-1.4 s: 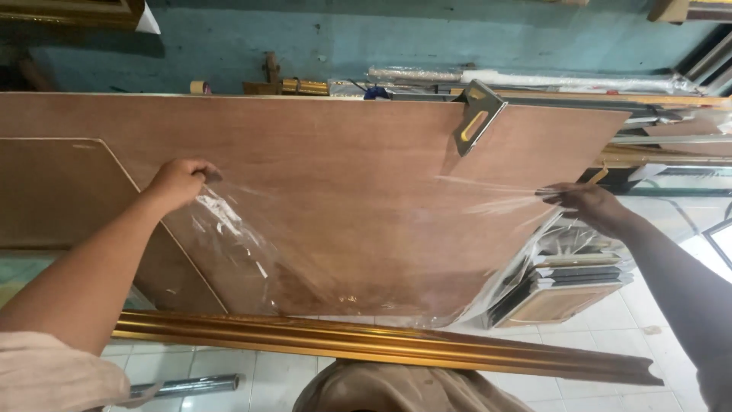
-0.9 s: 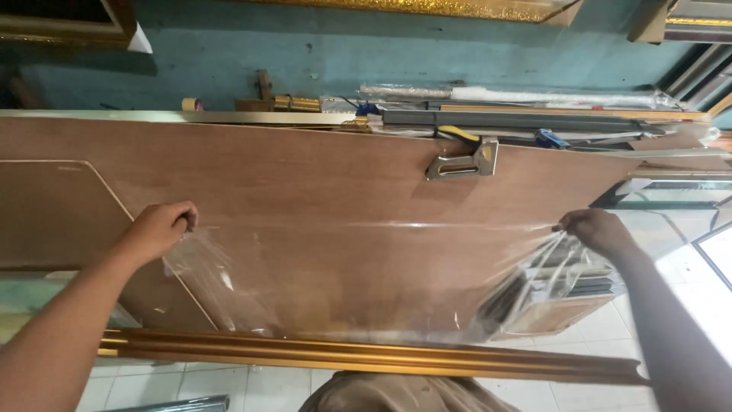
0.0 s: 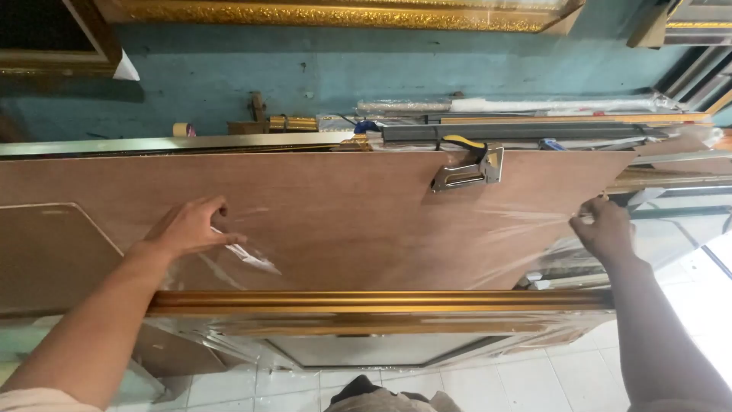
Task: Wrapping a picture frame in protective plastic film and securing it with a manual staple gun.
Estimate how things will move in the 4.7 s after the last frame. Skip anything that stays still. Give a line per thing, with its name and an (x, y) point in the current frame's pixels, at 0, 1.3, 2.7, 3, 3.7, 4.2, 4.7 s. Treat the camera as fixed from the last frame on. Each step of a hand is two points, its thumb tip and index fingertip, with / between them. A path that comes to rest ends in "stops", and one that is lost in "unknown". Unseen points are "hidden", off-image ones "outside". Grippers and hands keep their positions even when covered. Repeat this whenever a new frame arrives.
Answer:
gold picture frame: (383, 332) (379, 295) (376, 302) (379, 301) (379, 303) (379, 307) (376, 313)
clear plastic film sheet: (389, 269) (378, 272) (371, 276) (372, 276) (369, 278) (374, 281) (381, 295)
left hand: (239, 236)/(222, 219) (145, 223)/(164, 222) (209, 245)/(206, 223) (206, 238)/(203, 218) (151, 254)/(176, 231) (230, 211)/(225, 190) (425, 275)/(409, 258)
right hand: (573, 218)/(579, 213) (603, 209)/(587, 214) (425, 225)/(423, 239) (429, 213)/(428, 218) (435, 232)/(435, 234) (428, 232)/(435, 233) (436, 245)/(436, 231)

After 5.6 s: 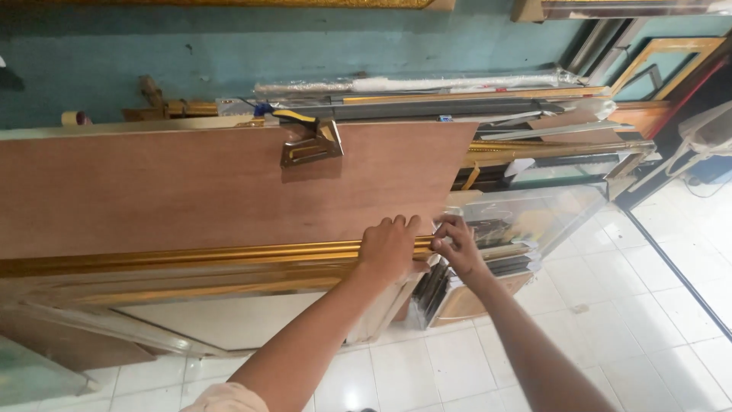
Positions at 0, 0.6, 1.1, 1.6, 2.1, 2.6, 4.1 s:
gold picture frame: (217, 307) (231, 314) (144, 305) (5, 323) (32, 327) (124, 375) (397, 281)
clear plastic film sheet: (229, 292) (233, 296) (189, 277) (27, 285) (69, 278) (141, 319) (407, 209)
left hand: (416, 260)/(415, 222) (430, 272)/(406, 245) (207, 231)/(169, 186) (137, 279)/(163, 253) (41, 318)/(52, 292) outside (270, 242)/(263, 210)
right hand: (430, 242)/(433, 241) (409, 303)/(416, 294) (282, 277)/(294, 252) (120, 305)/(135, 278) (205, 323)/(216, 292) (243, 306)/(278, 286) (434, 238)/(450, 195)

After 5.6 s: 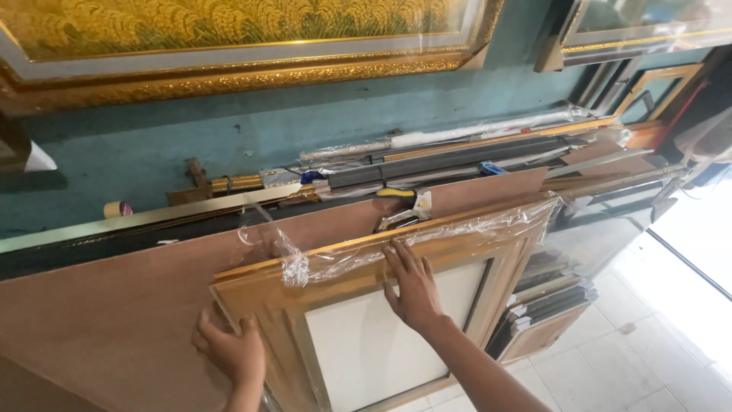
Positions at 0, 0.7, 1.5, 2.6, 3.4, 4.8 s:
gold picture frame: (395, 320) (435, 297) stops
clear plastic film sheet: (389, 250) (434, 216) stops
red-handled screwdriver: hidden hidden hidden outside outside (535, 349)
left hand: (247, 320)/(214, 307) (428, 309)/(421, 289) outside/(567, 388) outside outside (582, 381)/(577, 377)
right hand: (387, 284)/(385, 248) (488, 279)/(470, 273) outside outside outside (592, 401)/(567, 379)

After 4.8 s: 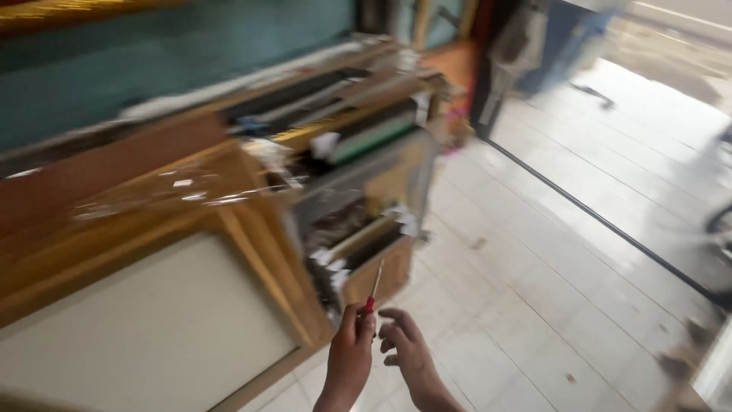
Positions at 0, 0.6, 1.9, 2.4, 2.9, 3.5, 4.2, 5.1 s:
red-handled screwdriver: (372, 298) (249, 257) (240, 181) (249, 166) (250, 197) (252, 221) (277, 169) (259, 202)
small metal hanger piece: hidden hidden (210, 195) (181, 211) (185, 223) (205, 233) (213, 228) (220, 227)
left hand: (372, 320)/(376, 317) (224, 282)/(234, 293) (218, 198)/(220, 212) (180, 214)/(192, 209) (187, 224)/(191, 209) (208, 233)/(217, 224) (216, 225)/(226, 218) (229, 229)/(227, 230)
right hand: (389, 336)/(379, 320) (226, 262)/(224, 278) (230, 149)/(226, 162) (213, 156)/(213, 152) (215, 198)/(216, 203) (226, 214)/(212, 212) (239, 179)/(245, 177) (213, 219)/(223, 213)

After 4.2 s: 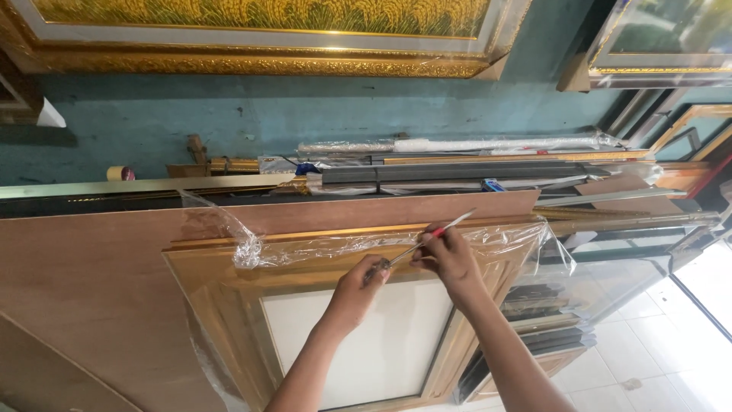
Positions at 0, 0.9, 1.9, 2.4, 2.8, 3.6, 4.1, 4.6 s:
red-handled screwdriver: (443, 229) (412, 253) (403, 284) (402, 283) (386, 292) (402, 279) (401, 279) (403, 274)
left hand: (386, 271)/(389, 263) (393, 279)/(386, 276) (383, 261)/(372, 238) (381, 261)/(373, 241) (379, 267)/(375, 247) (380, 259)/(374, 235) stops
right hand: (425, 235)/(424, 231) (391, 267)/(387, 255) (411, 301)/(405, 280) (409, 302)/(404, 278) (393, 309)/(383, 294) (410, 293)/(405, 275) (407, 297)/(403, 275) (409, 287)/(407, 272)

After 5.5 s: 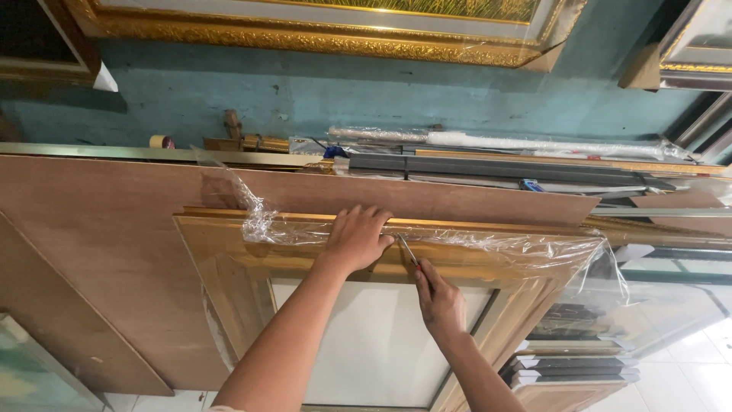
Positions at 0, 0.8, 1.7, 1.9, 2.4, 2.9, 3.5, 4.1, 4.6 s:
red-handled screwdriver: (415, 262) (412, 261) (419, 254) (419, 256) (415, 256) (429, 243) (437, 246) (435, 259) (419, 255)
small metal hanger piece: hidden hidden hidden hidden hidden hidden (394, 274) (380, 284) hidden
right hand: (419, 276)/(419, 262) (416, 277)/(417, 264) (414, 262)/(417, 261) (415, 261)/(417, 268) (419, 252)/(429, 282) (406, 244)/(416, 259) (404, 241)/(415, 250) (399, 240)/(418, 256) (398, 252)/(410, 257)

